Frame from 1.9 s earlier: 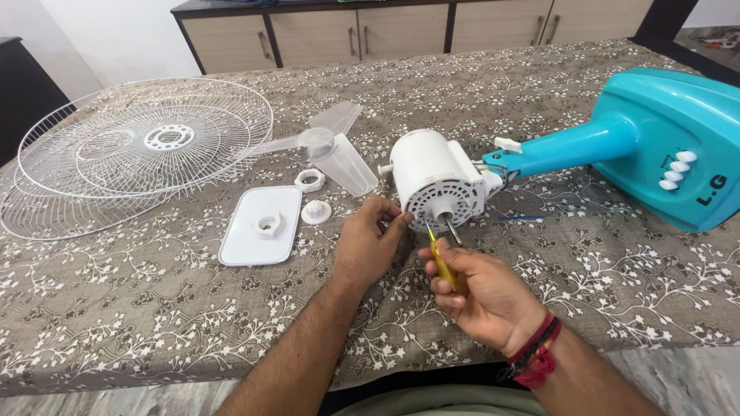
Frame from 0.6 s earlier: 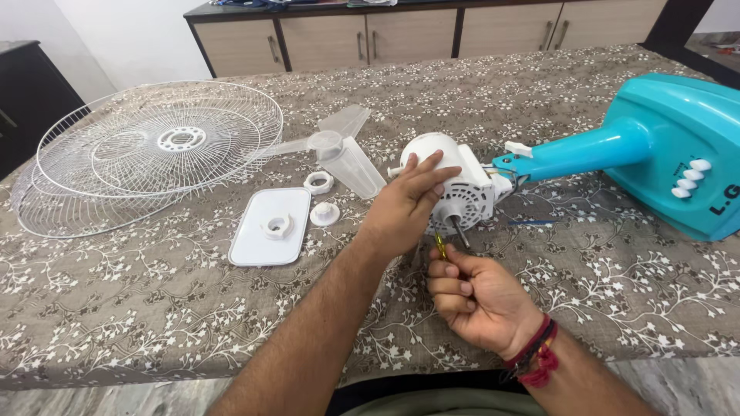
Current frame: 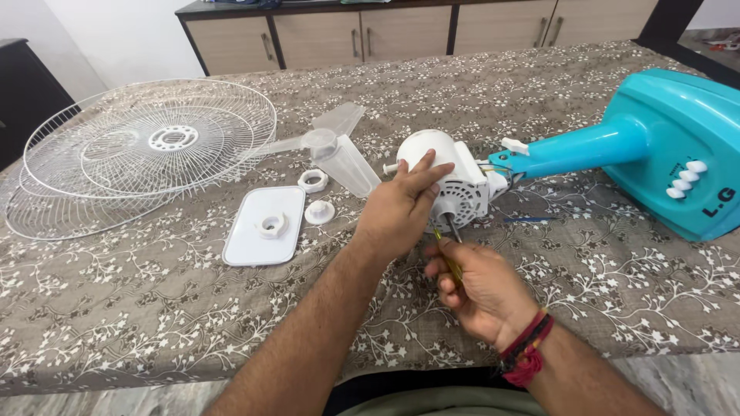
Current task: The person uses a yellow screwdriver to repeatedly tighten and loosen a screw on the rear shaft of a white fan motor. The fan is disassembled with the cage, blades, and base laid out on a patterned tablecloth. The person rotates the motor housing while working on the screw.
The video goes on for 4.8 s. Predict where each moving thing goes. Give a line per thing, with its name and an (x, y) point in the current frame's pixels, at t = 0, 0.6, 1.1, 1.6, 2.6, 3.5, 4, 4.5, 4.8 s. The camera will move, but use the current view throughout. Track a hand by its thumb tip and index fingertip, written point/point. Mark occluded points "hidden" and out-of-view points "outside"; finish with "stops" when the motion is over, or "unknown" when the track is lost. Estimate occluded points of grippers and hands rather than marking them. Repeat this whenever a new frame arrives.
left hand: (434, 187)/(449, 166) (424, 193)/(445, 166) (418, 198)/(440, 168) (415, 201)/(435, 168) (413, 204)/(409, 225) (421, 207)/(415, 224) (439, 166)/(459, 159) stops
right hand: (443, 241)/(433, 253) (440, 244)/(428, 250) (448, 243)/(431, 249) (438, 246)/(431, 248) (450, 240)/(447, 243) (463, 250)/(436, 259) (459, 249)/(441, 254) (445, 251)/(435, 254) (446, 244)/(428, 256)

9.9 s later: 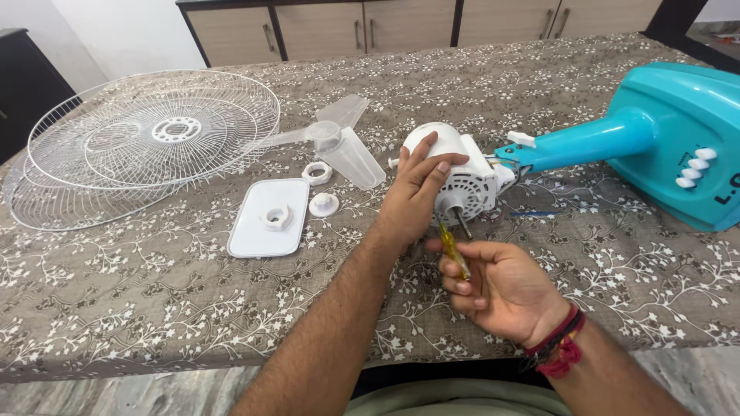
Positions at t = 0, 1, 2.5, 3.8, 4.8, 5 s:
right hand: (463, 247)/(435, 249) (450, 247)/(453, 251) (467, 240)/(453, 248) (460, 240)/(442, 248) (459, 258)/(433, 253) (454, 261)/(446, 255)

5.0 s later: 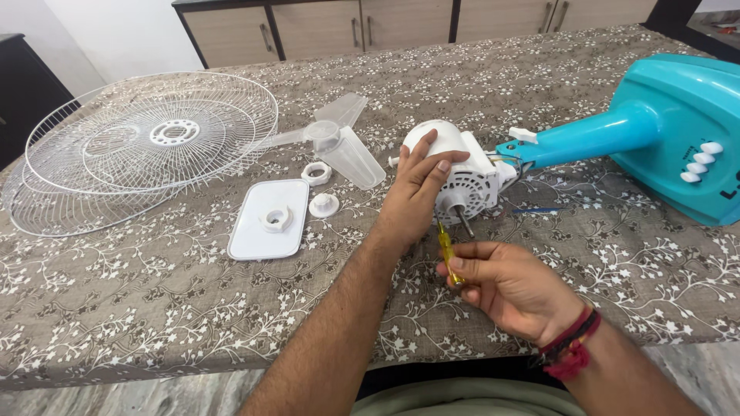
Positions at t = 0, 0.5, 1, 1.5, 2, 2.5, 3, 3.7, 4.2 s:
left hand: (444, 166)/(462, 157) (432, 182)/(416, 183) (461, 247)/(439, 265) (461, 246)/(445, 269) (463, 245)/(448, 268) (457, 237)/(446, 266) (450, 239)/(447, 262) stops
right hand: (456, 260)/(448, 255) (455, 267)/(459, 254) (457, 266)/(455, 259) (459, 270)/(455, 262) (460, 269)/(458, 263) (460, 275)/(487, 276) (458, 272)/(474, 276) (455, 293)/(445, 271) (454, 292)/(443, 268)

